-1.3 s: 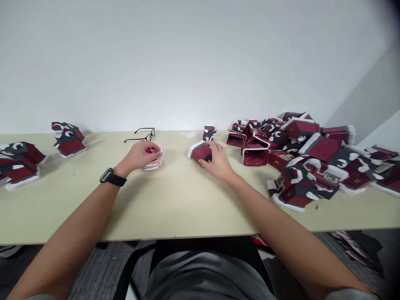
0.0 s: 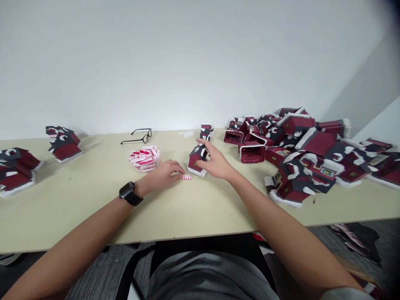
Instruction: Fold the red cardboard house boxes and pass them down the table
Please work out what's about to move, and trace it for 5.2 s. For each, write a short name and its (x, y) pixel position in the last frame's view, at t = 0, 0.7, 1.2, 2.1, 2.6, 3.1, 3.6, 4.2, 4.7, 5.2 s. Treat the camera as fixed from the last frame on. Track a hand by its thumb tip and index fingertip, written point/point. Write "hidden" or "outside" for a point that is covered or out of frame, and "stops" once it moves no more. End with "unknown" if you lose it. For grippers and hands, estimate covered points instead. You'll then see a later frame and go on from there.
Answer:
red cardboard house with snowy roof: (198, 160) (194, 159) (188, 160) (187, 161) (187, 162) (183, 163) (185, 171) stops
red and white striped awning strip: (186, 177) (184, 165) (186, 157) (186, 156) (187, 157) (182, 159) (183, 170) stops
left hand: (185, 175)/(186, 176) (183, 166)/(184, 166) (180, 162)/(186, 159) (178, 160)/(185, 157) (176, 160)/(188, 159) (181, 157)/(182, 148) (186, 169)/(183, 162) (187, 176)/(185, 158) (188, 176)/(184, 160) (187, 174)/(185, 156)
right hand: (198, 162)/(196, 141) (195, 163)/(198, 144) (191, 161)/(190, 158) (190, 162)/(191, 162) (190, 163)/(190, 162) (188, 160)/(185, 155) (184, 177)/(184, 162) (184, 177)/(183, 160) stops

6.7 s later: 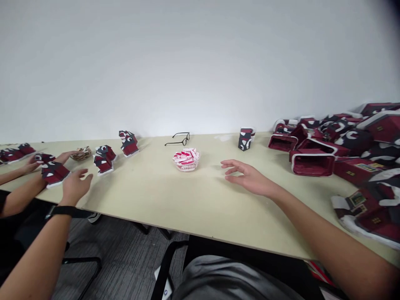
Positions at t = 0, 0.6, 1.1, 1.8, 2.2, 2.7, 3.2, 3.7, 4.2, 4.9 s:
red cardboard house with snowy roof: (314, 160) (314, 160) (272, 155) (240, 166) (241, 167) (237, 167) (238, 166) (237, 160) (232, 169) (239, 165)
red and white striped awning strip: hidden hidden hidden hidden hidden (188, 144) (207, 153) (211, 155) stops
left hand: (92, 171)/(89, 172) (198, 141)/(201, 140) (183, 142)/(186, 144) (189, 154)/(194, 153) (190, 153)/(190, 154) (185, 143)/(188, 143) (202, 148)/(203, 152) (207, 151)/(206, 155) stops
right hand: (226, 177)/(220, 166) (272, 147)/(276, 134) (260, 159)/(257, 154) (235, 160)/(233, 162) (235, 162)/(238, 156) (235, 159)/(237, 155) (236, 169)/(231, 162) (242, 166)/(234, 160) (229, 164)/(229, 165) (235, 169)/(238, 152)

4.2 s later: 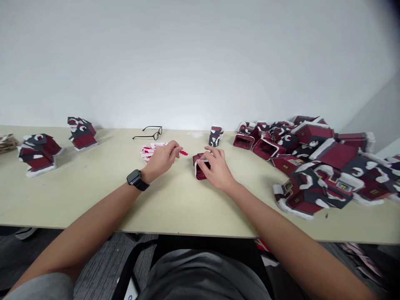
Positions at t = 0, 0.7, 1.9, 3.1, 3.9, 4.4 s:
red cardboard house with snowy roof: (201, 166) (208, 161) (195, 160) (197, 160) (201, 157) (200, 157)
red and white striped awning strip: (183, 152) (183, 154) (186, 150) (189, 148) (192, 149) hidden
left hand: (179, 148)/(178, 153) (178, 149)/(181, 152) (189, 154)/(184, 152) (182, 153)/(191, 151) (191, 154)/(194, 154) (190, 153)/(189, 145)
right hand: (199, 161)/(199, 162) (204, 166)/(208, 149) (202, 159)/(192, 159) (205, 156)/(193, 158) (208, 155)/(197, 155) (202, 164)/(195, 156)

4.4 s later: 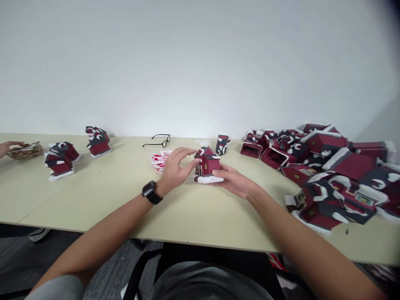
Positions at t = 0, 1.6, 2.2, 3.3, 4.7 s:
red cardboard house with snowy roof: (208, 165) (6, 173) (6, 173) hidden hidden
red cardboard house with snowy roof: (223, 144) (223, 144) (228, 143) (228, 140) (218, 157)
left hand: (198, 161)/(197, 153) (88, 149)/(87, 146) (229, 151)/(228, 136) (220, 145)/(224, 131) (167, 155)/(163, 152)
right hand: (210, 172)/(204, 164) (206, 173)/(198, 167) (222, 163)/(219, 159) (224, 160)/(220, 159) (210, 162)/(217, 157)

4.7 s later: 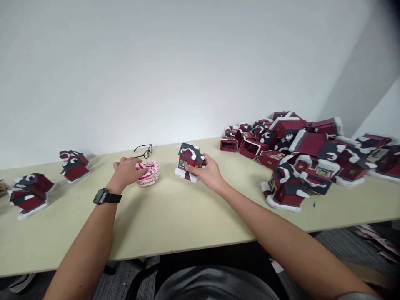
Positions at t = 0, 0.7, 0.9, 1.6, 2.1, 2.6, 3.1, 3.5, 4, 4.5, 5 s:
red and white striped awning strip: hidden (149, 153) (171, 162) (178, 166) (180, 167) (180, 166) (180, 166) (179, 168) stops
left hand: (148, 167)/(144, 165) (152, 156)/(151, 158) (171, 161)/(172, 168) (181, 165)/(182, 173) (181, 165)/(180, 175) (182, 165)/(181, 175) (183, 167)/(181, 174) (181, 168)/(180, 175) stops
right hand: (186, 167)/(193, 160) (185, 167)/(193, 161) (185, 168)/(193, 162) (185, 171)/(192, 162) (185, 172)/(192, 161) (185, 171)/(192, 162) (186, 172)/(193, 162) (186, 173)/(193, 164) stops

